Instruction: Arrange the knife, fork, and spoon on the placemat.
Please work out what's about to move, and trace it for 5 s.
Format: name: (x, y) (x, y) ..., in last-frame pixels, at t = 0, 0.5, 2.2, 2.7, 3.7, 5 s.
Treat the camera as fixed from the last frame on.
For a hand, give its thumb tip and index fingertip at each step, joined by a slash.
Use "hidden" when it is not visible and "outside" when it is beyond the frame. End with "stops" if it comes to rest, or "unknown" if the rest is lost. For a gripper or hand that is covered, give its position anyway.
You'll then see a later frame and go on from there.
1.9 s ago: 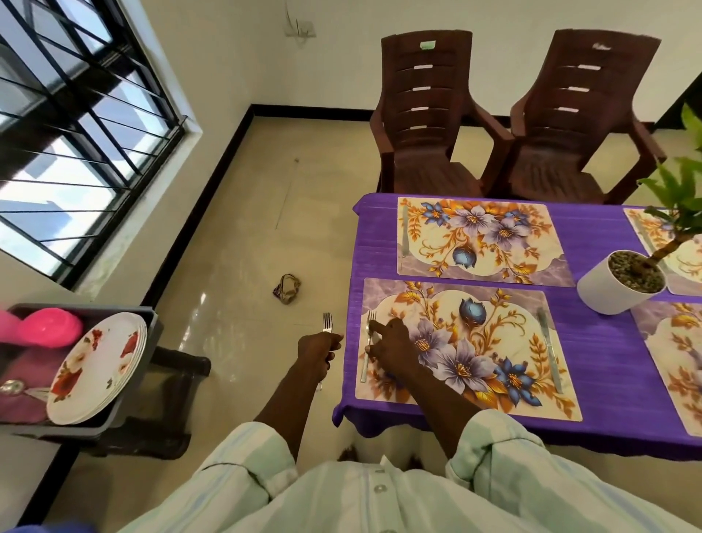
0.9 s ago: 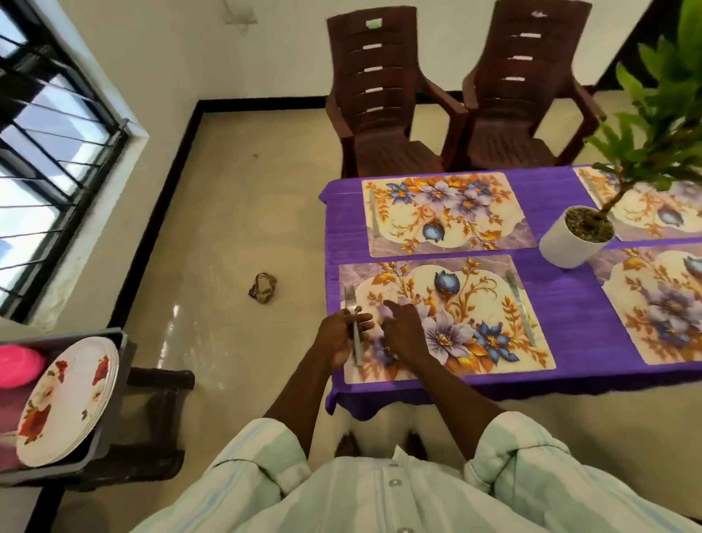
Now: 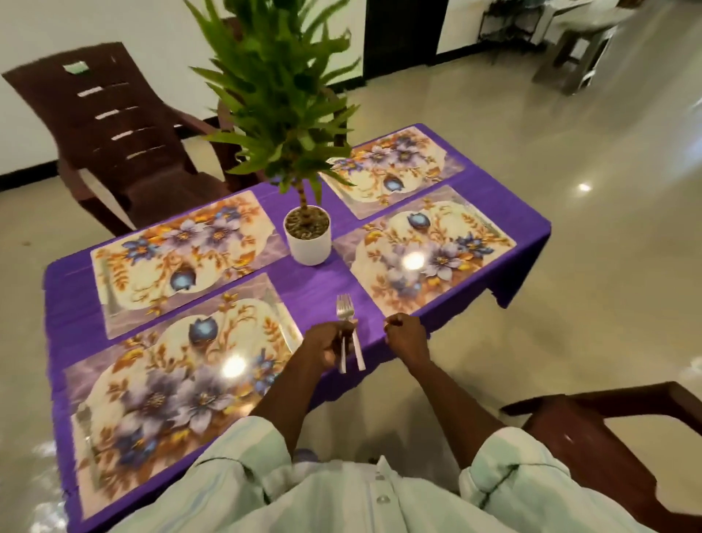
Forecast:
steel fork: hidden (395, 290) (371, 281) stops
steel fork: (343, 333) (374, 276) (337, 289) (343, 289) (464, 229) (517, 100)
left hand: (355, 329)/(355, 331) (393, 275)/(389, 272) (352, 280)/(349, 290) (356, 281)/(355, 289) (469, 227)/(473, 228) (520, 95)/(518, 97)
right hand: (390, 329)/(382, 328) (404, 279)/(399, 282) (378, 267)/(375, 271) (379, 283)/(367, 272) (488, 225)/(483, 228) (520, 98)/(517, 102)

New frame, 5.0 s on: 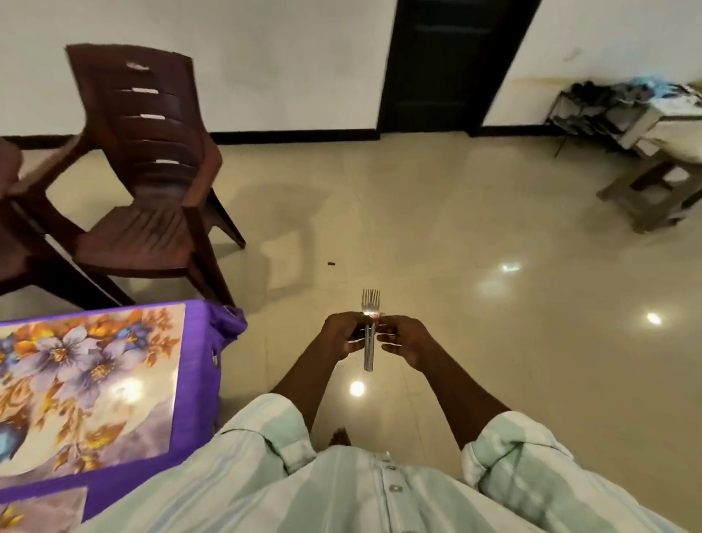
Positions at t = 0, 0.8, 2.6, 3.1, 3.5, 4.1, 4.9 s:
steel fork: (367, 327) (268, 206) (135, 358) (166, 370) (172, 368) (167, 366) (174, 352)
steel fork: (373, 327) (276, 178) (31, 308) (47, 314) (54, 311) (54, 308) outside
left hand: (374, 322)/(374, 321) (267, 190)/(264, 189) (128, 359)/(119, 356) (161, 358)/(165, 364) (170, 355)/(172, 362) (160, 357)/(168, 359) outside
right hand: (381, 321)/(376, 325) (262, 182)/(262, 187) (71, 368)/(60, 368) (85, 370)/(85, 363) (92, 365)/(92, 364) (83, 367)/(88, 364) outside

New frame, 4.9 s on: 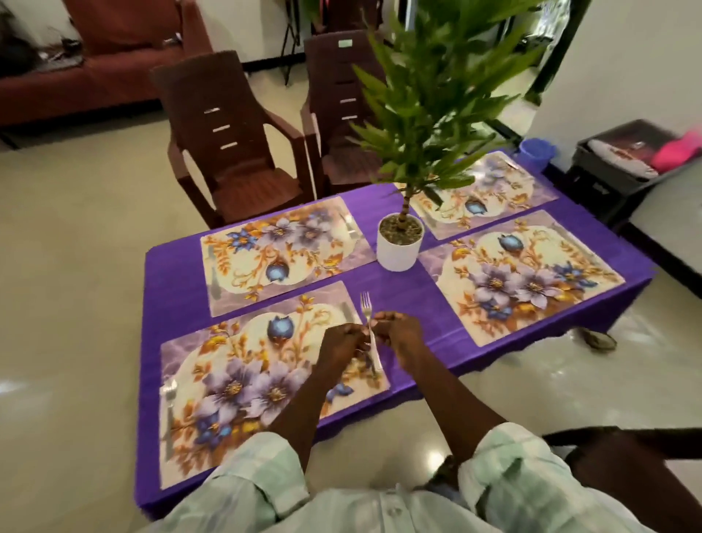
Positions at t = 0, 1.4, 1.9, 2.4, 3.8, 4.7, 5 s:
steel fork: (370, 330) (498, 272) (501, 276) (498, 280) (553, 251) hidden hidden
left hand: (363, 338)/(370, 339) (465, 300)/(474, 311) (466, 304)/(471, 309) (464, 304)/(465, 309) (668, 218)/(657, 228) (668, 188)/(658, 182) (633, 147)/(627, 142)
right hand: (370, 328)/(374, 321) (485, 281)/(480, 286) (500, 306)/(496, 307) (496, 292)/(489, 293) (690, 227)/(680, 233) outside/(694, 199) (653, 152)/(650, 154)

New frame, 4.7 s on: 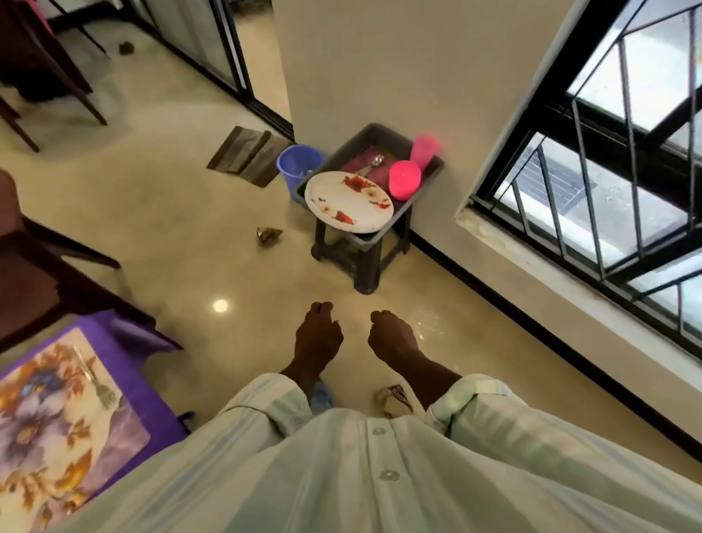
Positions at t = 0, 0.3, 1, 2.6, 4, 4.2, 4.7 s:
steel spoon: hidden hidden hidden hidden (116, 237) (75, 266) outside
bunch of steel spoons: (369, 167) (369, 167) (369, 167) (366, 149) (150, 233) (108, 256) (29, 380)
left hand: (336, 321)/(330, 304) (297, 244)/(293, 230) (312, 158)/(312, 154) (335, 125)/(338, 126) (149, 233)/(146, 240) (106, 258)/(98, 265) (26, 386)/(11, 391)
right hand: (377, 327)/(374, 325) (322, 248)/(324, 246) (345, 169)/(345, 174) (357, 152)/(359, 154) (124, 241)/(129, 243) (85, 268)/(95, 269) outside

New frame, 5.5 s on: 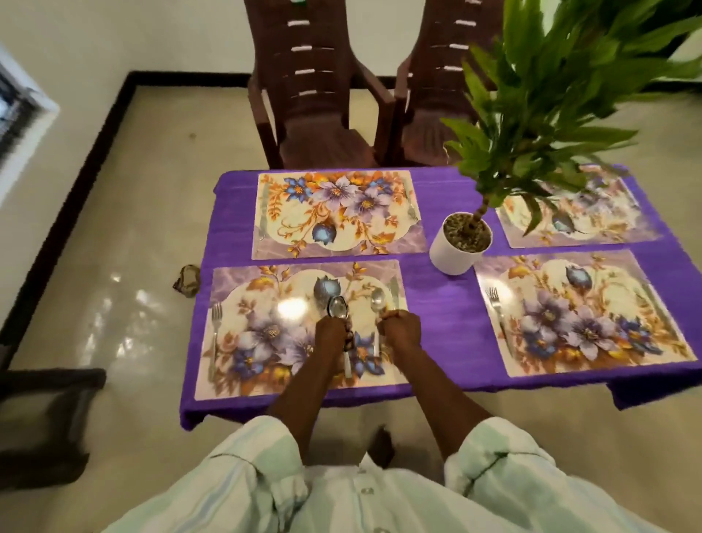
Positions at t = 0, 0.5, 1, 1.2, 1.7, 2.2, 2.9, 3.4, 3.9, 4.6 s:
steel spoon: hidden hidden hidden hidden hidden hidden hidden hidden (637, 311) (698, 292)
bunch of steel spoons: (342, 333) (345, 327) (337, 326) (334, 327) (333, 329) (341, 329) (443, 343) (580, 353) (595, 313) (630, 292)
left hand: (341, 329)/(351, 328) (346, 323)/(356, 322) (338, 321)/(347, 321) (335, 322)/(344, 321) (333, 324)/(342, 323) (340, 319)/(351, 322) (450, 338)/(456, 333) (589, 345)/(596, 349) (623, 307)/(603, 317) (643, 293)/(645, 292)
right hand: (380, 326)/(379, 321) (390, 314)/(387, 314) (380, 319)/(383, 294) (382, 319)/(381, 297) (381, 319)/(378, 297) (386, 312)/(392, 290) (470, 333)/(461, 341) (612, 348)/(602, 351) (649, 319)/(642, 327) (660, 292)/(658, 293)

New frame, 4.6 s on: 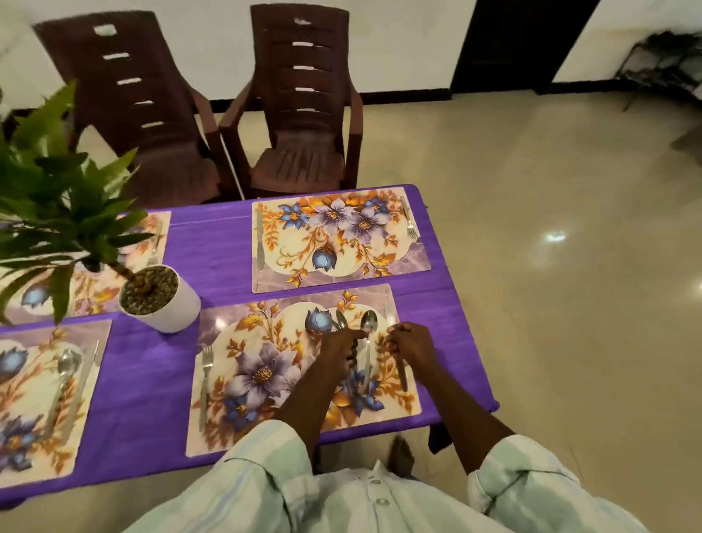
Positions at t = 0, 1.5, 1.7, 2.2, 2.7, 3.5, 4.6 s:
steel spoon: (367, 346) (380, 347) (381, 346) (381, 347) (396, 345) (422, 340) hidden
steel spoon: hidden hidden hidden hidden (379, 343) (558, 309) (473, 142)
bunch of steel spoons: (347, 341) (325, 342) (326, 342) (325, 344) (366, 347) (545, 312) (456, 144)
left hand: (365, 339)/(358, 340) (350, 336)/(348, 339) (353, 338)/(350, 341) (348, 339)/(343, 345) (380, 336)/(390, 343) (566, 297)/(557, 302) (454, 130)/(460, 129)
right hand: (392, 335)/(388, 336) (379, 325)/(379, 312) (376, 342)/(374, 316) (375, 345)/(375, 315) (408, 332)/(409, 321) (573, 292)/(566, 296) (470, 127)/(470, 132)

